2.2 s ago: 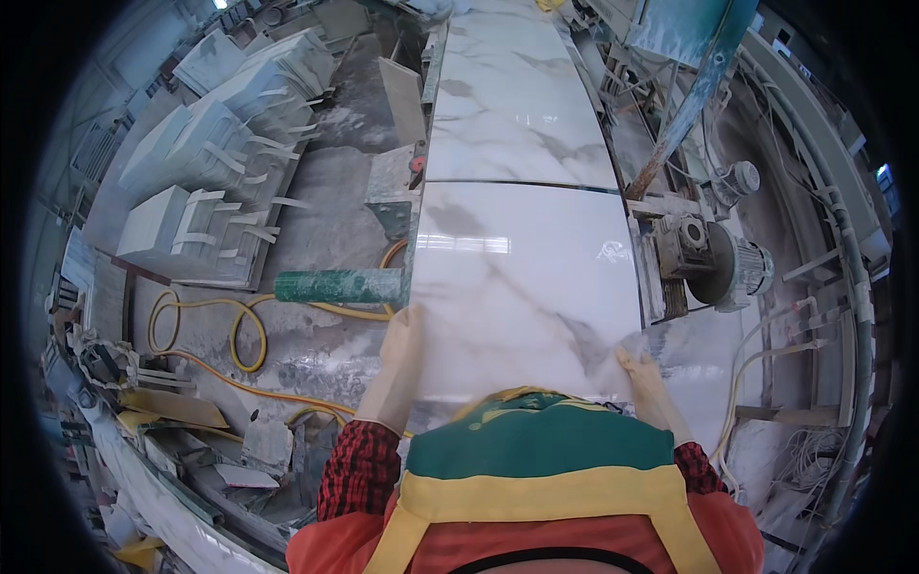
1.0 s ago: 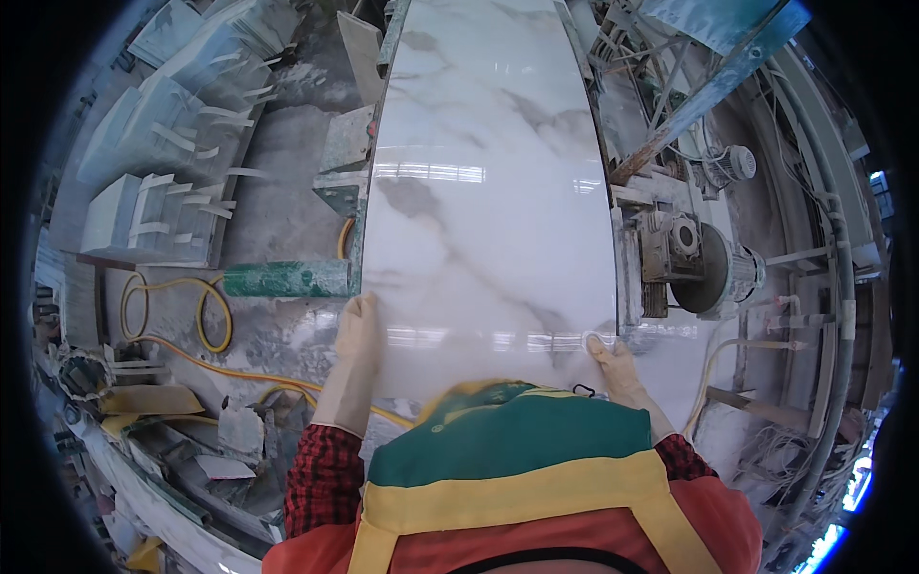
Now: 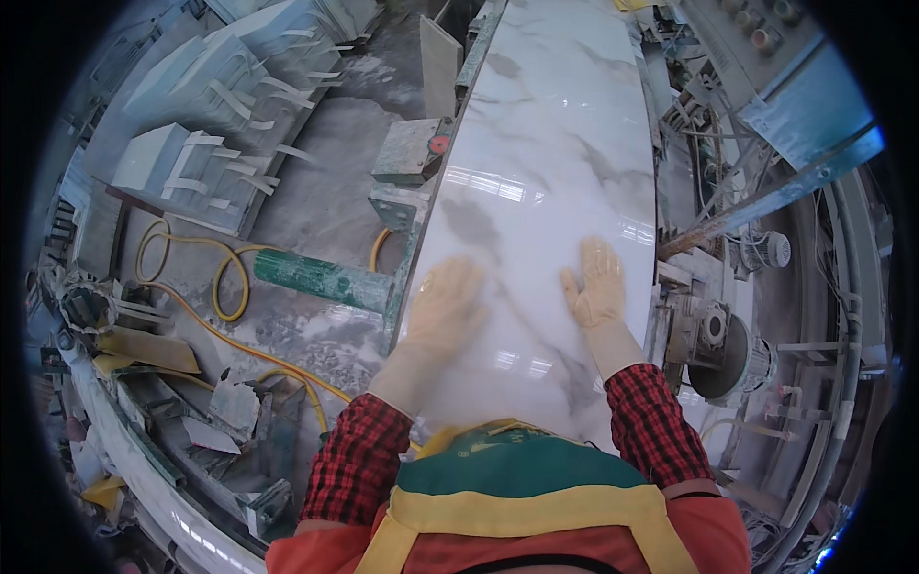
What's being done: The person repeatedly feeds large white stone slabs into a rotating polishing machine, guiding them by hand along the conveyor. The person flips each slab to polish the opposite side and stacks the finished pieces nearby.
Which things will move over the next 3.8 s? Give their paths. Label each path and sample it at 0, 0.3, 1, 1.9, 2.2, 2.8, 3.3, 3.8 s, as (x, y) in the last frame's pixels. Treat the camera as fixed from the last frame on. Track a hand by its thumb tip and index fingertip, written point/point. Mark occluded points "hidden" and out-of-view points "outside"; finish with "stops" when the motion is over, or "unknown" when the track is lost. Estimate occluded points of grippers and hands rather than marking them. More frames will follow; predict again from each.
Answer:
white marble slab with brown veins: (528, 284) (529, 283) (524, 294) (526, 326) (514, 327) (503, 294) stops
white marble slab with gray patches: (208, 541) (208, 541) (208, 541) (208, 541) (208, 541) (208, 541) (208, 541) outside
left hand: (485, 311)/(480, 270) (485, 306)/(482, 267) (396, 443)/(376, 423) (415, 532)/(405, 524) (416, 533)/(405, 524) outside/(415, 569) outside outside
right hand: (566, 276)/(588, 242) (572, 262)/(593, 229) (575, 228)/(593, 200) (437, 362)/(416, 340) (511, 370)/(493, 345) (611, 354)/(609, 340) (318, 548)/(296, 546) (261, 549)/(239, 537)

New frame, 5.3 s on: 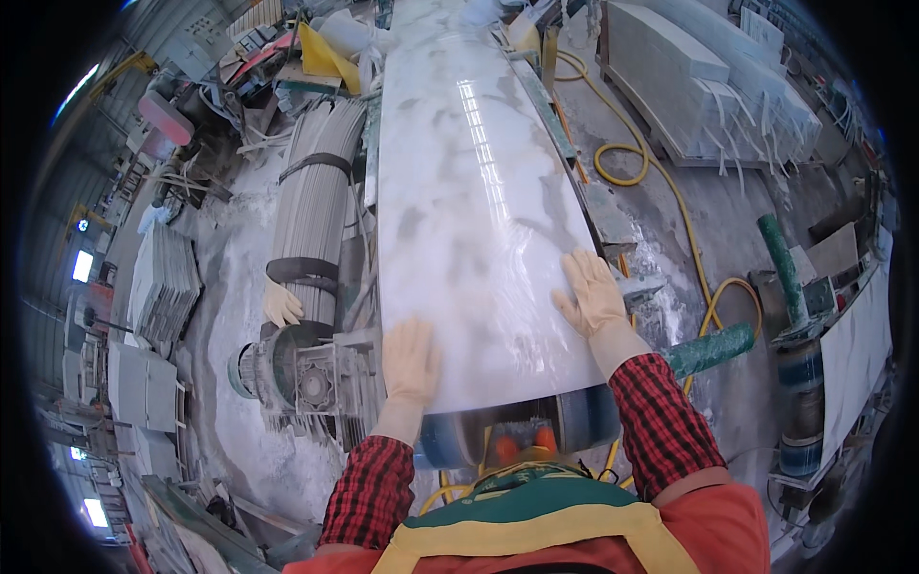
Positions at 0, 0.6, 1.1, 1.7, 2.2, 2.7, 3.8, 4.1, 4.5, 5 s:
white marble slab with gray patches: (485, 280) (487, 293) (486, 298) (487, 302) (486, 307) (487, 312) (489, 324) (490, 327) (490, 332) (490, 338)
left hand: (437, 350)/(427, 322) (435, 355)/(426, 330) (436, 359)/(427, 333) (436, 363)/(428, 338) (437, 368)/(429, 342) (438, 371)/(430, 346) unknown
right hand: (559, 294)/(570, 257) (564, 295)/(571, 262) (572, 294)/(573, 268) (573, 298)/(574, 272) (575, 301)/(577, 276) (577, 306)/(578, 279) (580, 315)/(581, 288) (581, 317)/(582, 291) (582, 321)/(583, 295) (583, 327)/(585, 301)

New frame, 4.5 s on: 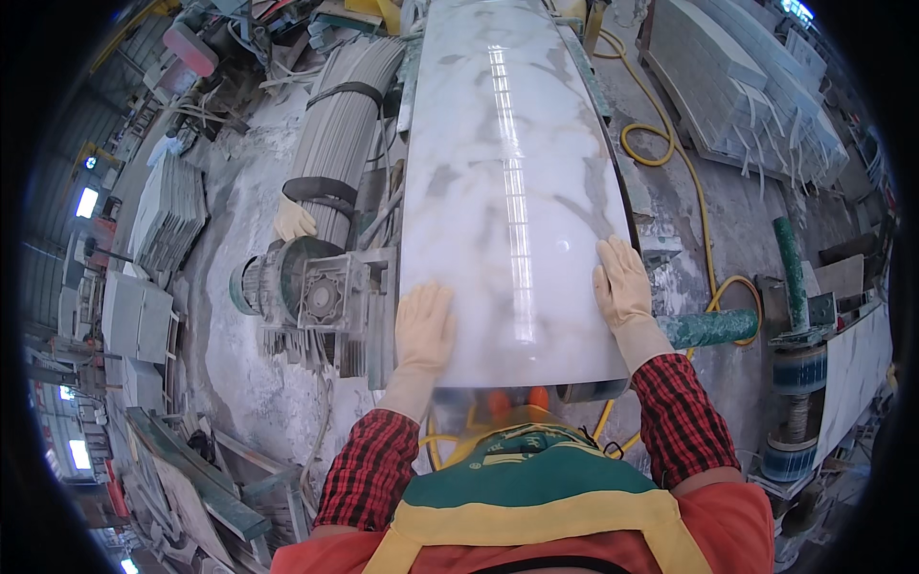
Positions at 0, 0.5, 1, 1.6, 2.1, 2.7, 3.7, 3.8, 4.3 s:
white marble slab with gray patches: (511, 263) (510, 268) (512, 272) (513, 278) (514, 283) (515, 289) (515, 301) (515, 299) (516, 307)

